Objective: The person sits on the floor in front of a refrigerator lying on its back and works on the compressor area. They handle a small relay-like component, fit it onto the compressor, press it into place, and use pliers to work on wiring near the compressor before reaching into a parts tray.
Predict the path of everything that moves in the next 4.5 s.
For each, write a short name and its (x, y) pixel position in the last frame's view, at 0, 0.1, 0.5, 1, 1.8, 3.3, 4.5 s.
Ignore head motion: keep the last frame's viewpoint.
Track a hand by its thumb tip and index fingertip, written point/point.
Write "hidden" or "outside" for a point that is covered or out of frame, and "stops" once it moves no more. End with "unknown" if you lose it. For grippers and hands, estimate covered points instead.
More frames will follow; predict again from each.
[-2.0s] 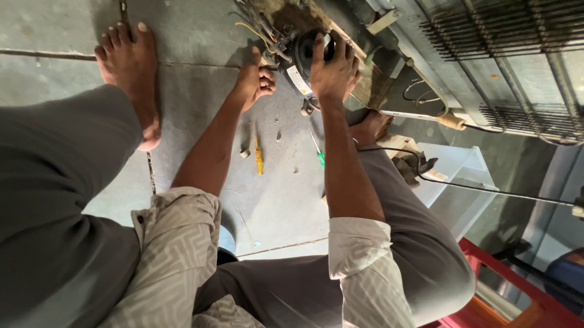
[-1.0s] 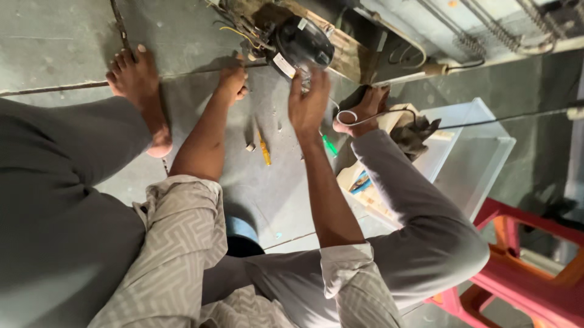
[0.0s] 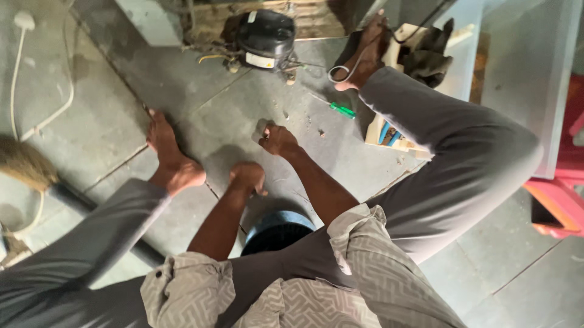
black refrigerator compressor: (266, 38) (266, 38) (266, 38) (266, 38) (262, 38) (261, 50) (264, 57)
small rubber mounting grommet: (266, 133) (268, 131) (278, 125) hidden hidden hidden hidden
left hand: (264, 181)/(258, 180) (267, 186)/(262, 185) (279, 164)/(273, 161) (304, 117)/(297, 97) (324, 72)/(314, 64) (303, 59)/(292, 18) (295, 67)/(292, 24)
right hand: (258, 140)/(263, 133) (258, 136)/(263, 131) (274, 112)/(271, 116) (322, 79)/(318, 79) (311, 68)/(306, 64) (313, 71)/(311, 63) (311, 56)/(305, 55)

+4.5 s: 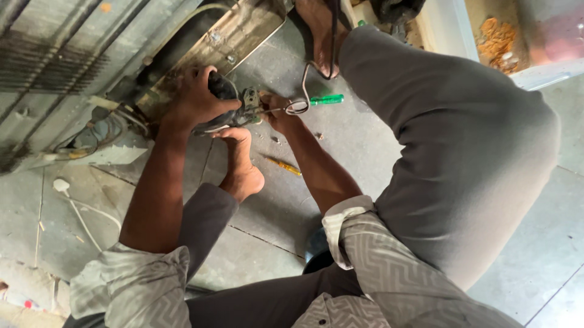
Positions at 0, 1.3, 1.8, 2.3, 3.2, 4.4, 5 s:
right hand: (252, 80)/(245, 85) (243, 69)/(226, 79) (247, 73)/(233, 79) (248, 80)/(234, 85) (247, 78)/(234, 83) (248, 81)/(232, 85) (241, 78)/(229, 83)

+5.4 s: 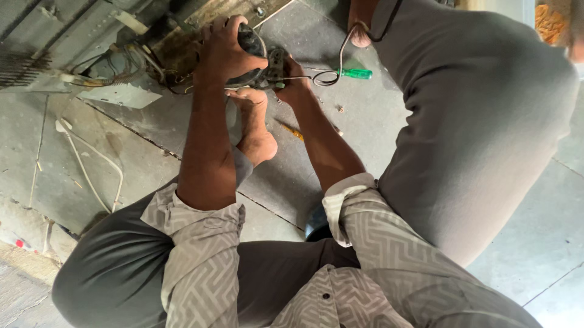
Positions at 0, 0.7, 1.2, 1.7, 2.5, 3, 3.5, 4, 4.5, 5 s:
black refrigerator compressor: (245, 56) (245, 55) (243, 55) (244, 54) (245, 54) (246, 46) (232, 50) stops
small rubber mounting grommet: (339, 133) (339, 133) (339, 133) (339, 133) (339, 133) (339, 133) (339, 133) (339, 133) (312, 129) (286, 125)
left hand: (272, 59)/(253, 9) (270, 59)/(251, 8) (267, 62)/(248, 13) (267, 61)/(247, 12) (270, 56)/(250, 7) (277, 49)/outside (257, 69)/(225, 36) (240, 142)/(237, 139) (236, 151)/(234, 149) (259, 128)/(270, 127)
right hand: (279, 31)/(263, 33) (275, 22)/(258, 31) (287, 22)/(261, 32) (282, 20)/(259, 23) (294, 28)/(268, 32) (299, 68)/(292, 81) (276, 97)/(278, 100) (300, 80)/(300, 89) (336, 145)/(330, 130) (271, 130)/(282, 130)

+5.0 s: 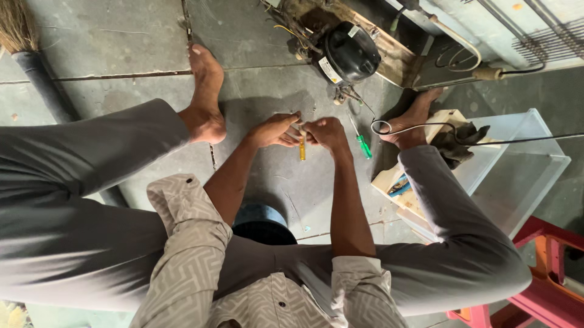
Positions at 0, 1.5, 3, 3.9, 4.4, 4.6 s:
left hand: (301, 114)/(303, 121) (307, 34)/(307, 43) (323, 41)/(324, 41) (321, 42)/(323, 41) (322, 38)/(323, 39) (323, 42)/(324, 44)
right hand: (303, 124)/(306, 132) (333, 68)/(341, 28) (330, 70)/(344, 31) (330, 73)/(341, 28) stops

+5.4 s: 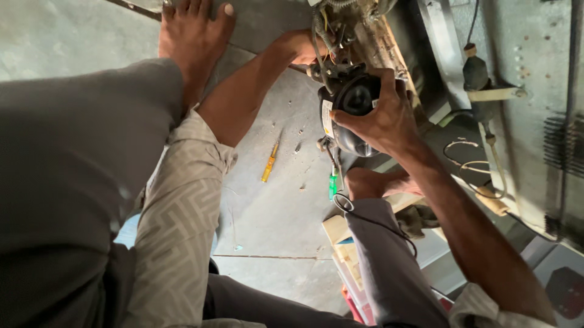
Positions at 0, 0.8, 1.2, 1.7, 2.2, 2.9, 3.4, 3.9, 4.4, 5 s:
black refrigerator compressor: (358, 111) (359, 111) (358, 112) (359, 109) (356, 107) (357, 93) (364, 104) (360, 102) stops
left hand: (341, 54)/(343, 59) (351, 58)/(355, 66) (347, 62)/(350, 67) (345, 58)/(351, 65) (315, 49)/(321, 59) (358, 34)/(354, 50) (394, 86)/(352, 59) (394, 95)/(371, 66) (390, 87)/(376, 64) (389, 95)/(359, 73)
right hand: (334, 117)/(371, 71) (339, 116)/(373, 72) (339, 116)/(373, 71) (337, 114)/(369, 68) (340, 115)/(376, 69) (334, 98)/(387, 55) (400, 125)/(370, 112) (391, 119)/(353, 115) (385, 119)/(340, 117) (385, 117)/(338, 123)

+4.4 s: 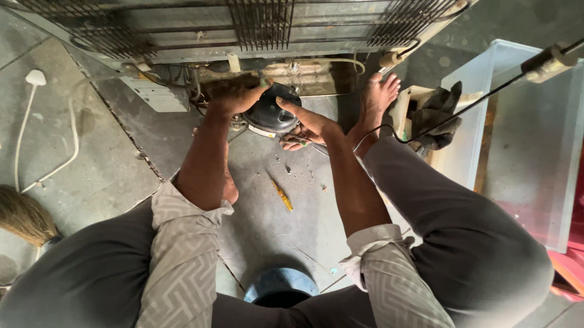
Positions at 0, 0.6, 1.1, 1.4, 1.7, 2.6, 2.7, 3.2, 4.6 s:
black refrigerator compressor: (272, 109) (271, 109) (272, 110) (271, 106) (273, 100) (275, 87) (276, 85) (274, 81) (272, 83)
left hand: (272, 84)/(264, 81) (274, 88)/(261, 97) (262, 88)/(264, 84) (262, 87)/(261, 83) (258, 82)/(256, 85) (251, 89)/(259, 77) (256, 84)/(253, 86) (253, 58)/(251, 64) (251, 110)/(243, 92)
right hand: (283, 102)/(285, 125) (279, 102)/(286, 130) (280, 102)/(280, 126) (277, 103)/(280, 113) (277, 90)/(288, 103) (290, 74)/(308, 69) (291, 73)/(308, 66) (288, 60)/(293, 53) (285, 71)/(294, 78)

